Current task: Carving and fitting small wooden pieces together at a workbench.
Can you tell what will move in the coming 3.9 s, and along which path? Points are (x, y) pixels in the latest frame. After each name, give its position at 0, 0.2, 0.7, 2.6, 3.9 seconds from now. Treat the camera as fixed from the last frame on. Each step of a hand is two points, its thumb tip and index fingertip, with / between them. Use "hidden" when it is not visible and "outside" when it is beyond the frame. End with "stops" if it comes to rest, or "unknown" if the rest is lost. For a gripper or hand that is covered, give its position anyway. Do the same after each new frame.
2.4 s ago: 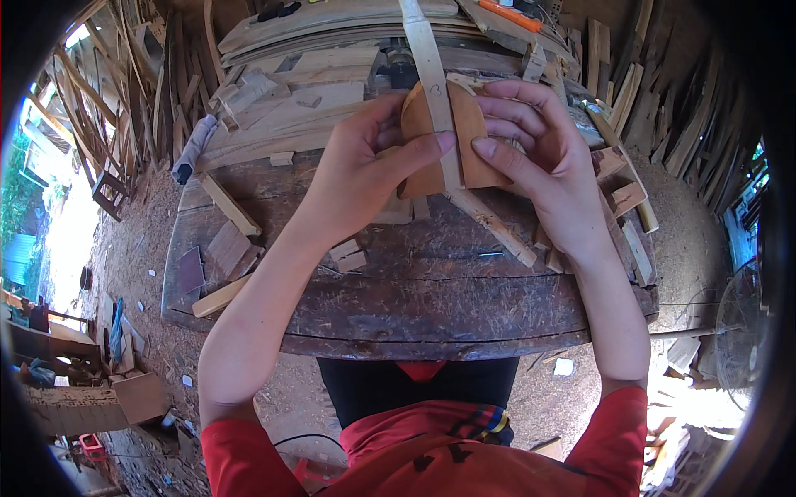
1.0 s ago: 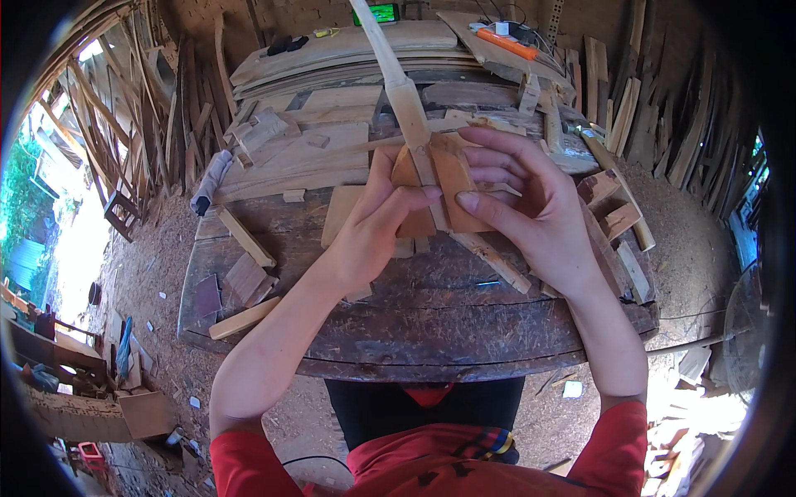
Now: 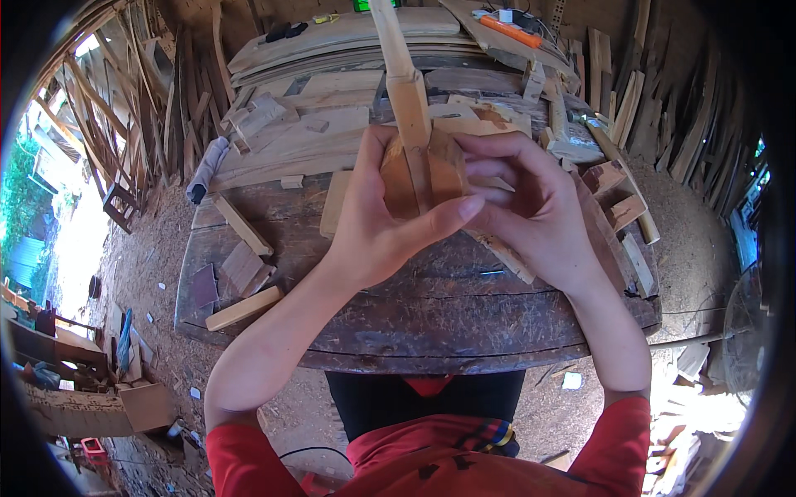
long pale carved wooden stick: (407, 97) (405, 104) (398, 112) (420, 134) (464, 220)
curved brown wooden side piece: (396, 178) (392, 181) (386, 187) (403, 211) (440, 289)
curved brown wooden side piece: (448, 171) (444, 173) (435, 179) (449, 224) (482, 297)
left hand: (471, 197)/(430, 136) (481, 207)/(428, 139) (469, 205)/(422, 144) (475, 240)/(444, 176) (508, 312)/(459, 270)
right hand: (471, 207)/(467, 141) (471, 212)/(465, 148) (462, 223)/(457, 157) (669, 399)/(677, 384) outside/(277, 488)

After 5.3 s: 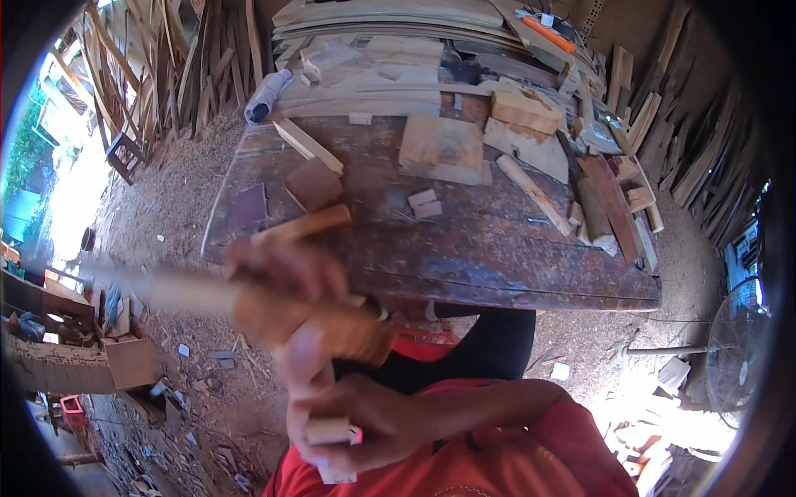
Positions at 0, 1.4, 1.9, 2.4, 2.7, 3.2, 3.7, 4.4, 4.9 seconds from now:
long pale carved wooden stick: (199, 294) (247, 378) (266, 384) (199, 363) (159, 359) (104, 285) (221, 122) (272, 113) (375, 79)
curved brown wooden side piece: hidden hidden hidden (217, 372) (208, 366) (162, 323) (244, 191) (301, 190) (363, 151)
curved brown wooden side piece: (311, 326) (267, 371) (285, 374) (226, 360) (195, 353) (207, 308) (296, 197) (346, 196) (416, 174)
small rounded wooden piece: (328, 435) (272, 347) (258, 339) (237, 324) (241, 344) (405, 367) (522, 239) (559, 274) (530, 285)
wedge-shaped wooden offcut: hidden hidden (264, 345) (222, 310) (219, 323) (338, 290) (503, 162) (559, 220) (519, 233)
left hand: (318, 327)/(268, 262) (260, 366)/(263, 369) (279, 369)/(281, 373) (221, 353)/(214, 355) (192, 343)/(183, 345) (217, 296)/(168, 250) (319, 194)/(280, 144) (366, 205)/(342, 147) (435, 180)/(409, 118)
right hand: (320, 464)/(321, 448) (277, 345)/(274, 342) (276, 347)/(269, 343) (244, 332)/(221, 320) (256, 352)/(223, 330) (403, 377)/(366, 334) (503, 260)/(505, 183) (550, 285)/(561, 231) (551, 284)/(543, 259)

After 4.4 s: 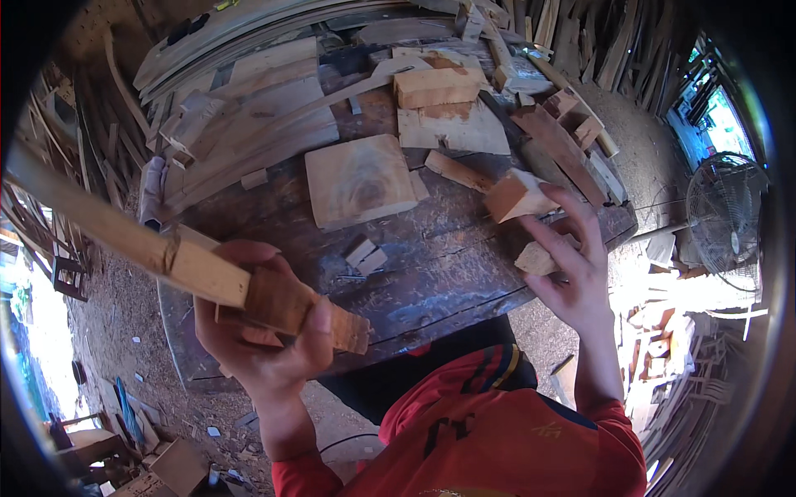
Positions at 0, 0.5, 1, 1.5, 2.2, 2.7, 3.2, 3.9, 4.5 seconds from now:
long pale carved wooden stick: (168, 258) (257, 162) (378, 23) (348, 49) (281, 46) (181, 65) (59, 179) (199, 120) (209, 125)
curved brown wooden side piece: (249, 328) (289, 262) (353, 123) (335, 139) (290, 131) (210, 138) (113, 206) (197, 151) (205, 156)
curved brown wooden side piece: (296, 308) (360, 252) (410, 144) (395, 154) (348, 134) (279, 118) (173, 146) (290, 133) (299, 137)
small rounded wooden piece: (539, 258) (515, 282) (496, 284) (457, 283) (471, 229) (485, 66) (473, 86) (531, 148) (443, 153)
wedge-shaped wooden offcut: (519, 196) (489, 227) (466, 234) (452, 232) (462, 173) (479, 145) stops
thick shaped wooden block: (438, 87) (438, 87) (438, 87) (438, 87) (438, 87) (438, 87) (424, 89) (462, 186) (391, 172)
left hand: (322, 310)/(262, 248) (384, 250)/(321, 185) (441, 135)/(401, 96) (422, 141)/(382, 112) (378, 115)/(334, 100) (302, 86)/(248, 87) (145, 110)/(111, 133) (282, 77)/(215, 86) (294, 68)/(242, 77)
right hand: (532, 271)/(530, 220) (534, 273)/(519, 254) (520, 274)/(506, 257) (477, 290)/(454, 253) (488, 235)/(483, 196) (477, 92)/(479, 54) (474, 99)/(464, 64) (496, 192)/(474, 110) (424, 191)/(401, 116)

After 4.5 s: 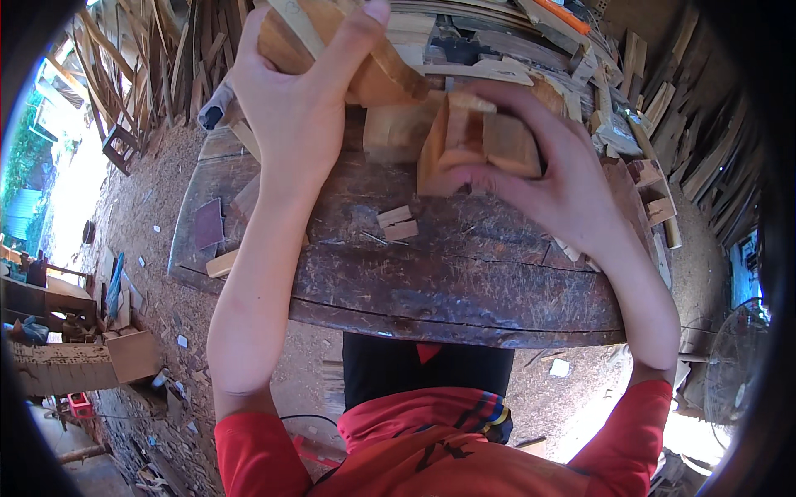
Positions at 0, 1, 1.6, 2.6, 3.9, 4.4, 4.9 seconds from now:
long pale carved wooden stick: (296, 20) (387, 41) hidden outside (311, 12) (266, 0) (273, 6)
curved brown wooden side piece: (281, 45) (363, 57) (297, 47) (297, 32) (292, 47) (259, 33) (254, 40)
curved brown wooden side piece: (373, 62) (418, 78) (360, 48) (350, 46) (339, 70) (326, 42) (304, 235)
small rounded wooden piece: (510, 144) (573, 161) (478, 33) (555, 24) (541, 46) outside (360, 55)
thick shaped wooden block: (453, 143) (512, 163) (425, 69) (420, 52) stops
left hand: outside (427, 42)/(401, 40) outside (355, 15)/(322, 8) (331, 25)/(305, 37) outside/(294, 3) outside
right hand: (478, 176)/(480, 91) (530, 200)/(529, 113) (434, 59)/outside (517, 43)/outside (513, 76)/(501, 36) (397, 1)/outside (338, 97)/(355, 43)

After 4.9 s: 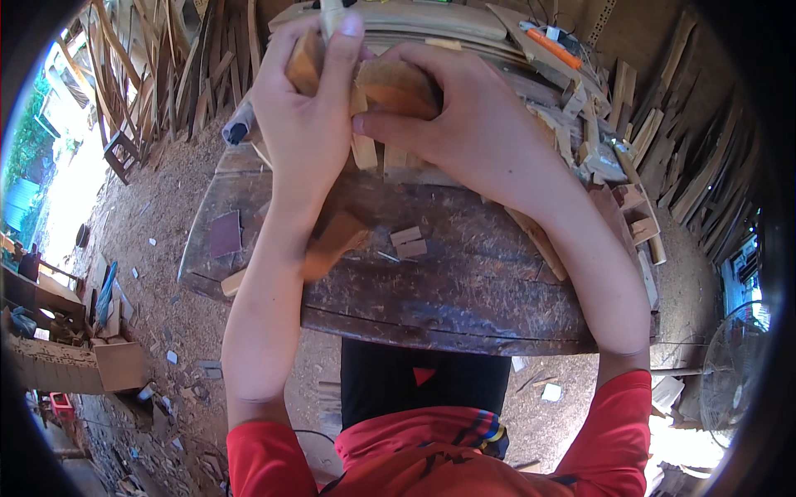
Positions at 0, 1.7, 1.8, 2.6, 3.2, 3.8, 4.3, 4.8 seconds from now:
long pale carved wooden stick: (338, 37) (359, 98) stops
curved brown wooden side piece: (305, 62) (356, 69) (361, 69) (386, 75) (410, 109) (422, 107) stops
curved brown wooden side piece: (333, 245) (522, 142) (526, 139) (511, 88) (472, 111) (476, 123) stops
small rounded wooden piece: (396, 89) (562, 161) (564, 158) (546, 100) (512, 121) (511, 127) stops
thick shaped wooden block: (439, 90) (439, 90) (439, 90) (439, 90) (444, 100) (454, 103) stops
left hand: (358, 24)/(352, 27) (367, 76)/(364, 57) (372, 76)/(368, 57) (389, 54)/(395, 33) (427, 104)/(414, 73) (427, 126)/(422, 86) (437, 138)/(429, 88) (442, 133)/(426, 89)
right hand: (376, 124)/(390, 78) (517, 163)/(513, 145) (529, 155)/(520, 142) (517, 107)/(516, 104) (482, 135)/(483, 109) (485, 140)/(481, 118) (484, 144)/(481, 121) unknown

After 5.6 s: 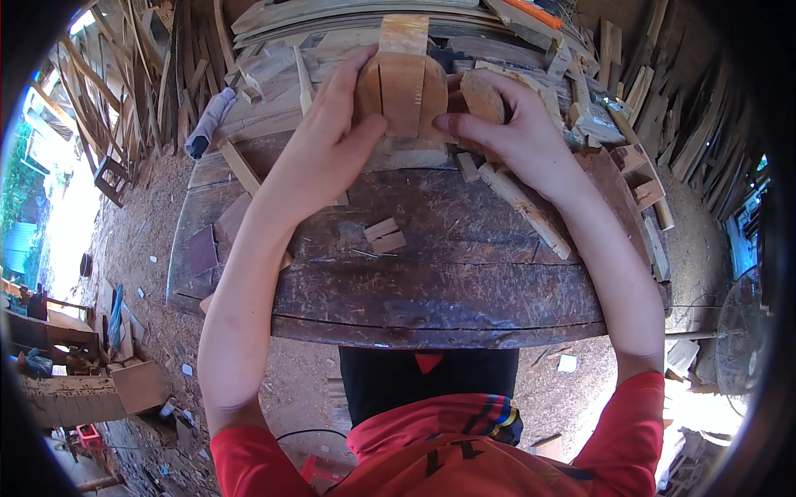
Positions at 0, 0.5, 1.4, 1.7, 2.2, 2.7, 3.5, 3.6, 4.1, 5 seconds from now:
curved brown wooden side piece: (368, 92) (369, 88) (366, 88) (365, 86) (366, 85) (363, 85) (363, 92) (361, 92) (354, 99) hidden
curved brown wooden side piece: (434, 99) (432, 99) (432, 99) (430, 99) (429, 97) (427, 98) (426, 88) (424, 88) (411, 95) (383, 105)
small rounded wooden piece: (481, 98) (480, 99) (479, 100) (477, 101) (476, 102) (475, 103) (475, 105) (473, 106) (465, 114) (477, 88)
thick shaped wooden block: (402, 75) (402, 75) (399, 72) (398, 72) (397, 72) (394, 72) (392, 66) (390, 67) (379, 67) (359, 59)
left hand: (378, 118)/(370, 53) (369, 104)/(367, 49) (363, 103)/(368, 58) (362, 100)/(370, 54) (365, 103)/(374, 59) (362, 102)/(367, 60) (435, 114)/(378, 67) (438, 115)/(377, 66) (438, 127)/(377, 74) (407, 115)/(373, 55)
right hand: (453, 124)/(452, 92) (451, 123)/(450, 94) (449, 124)/(452, 94) (448, 124)/(451, 93) (447, 124)/(451, 92) (446, 123)/(451, 92) (449, 125)/(452, 97) (447, 129)/(449, 103) (433, 139)/(447, 97) (464, 108)/(483, 71)

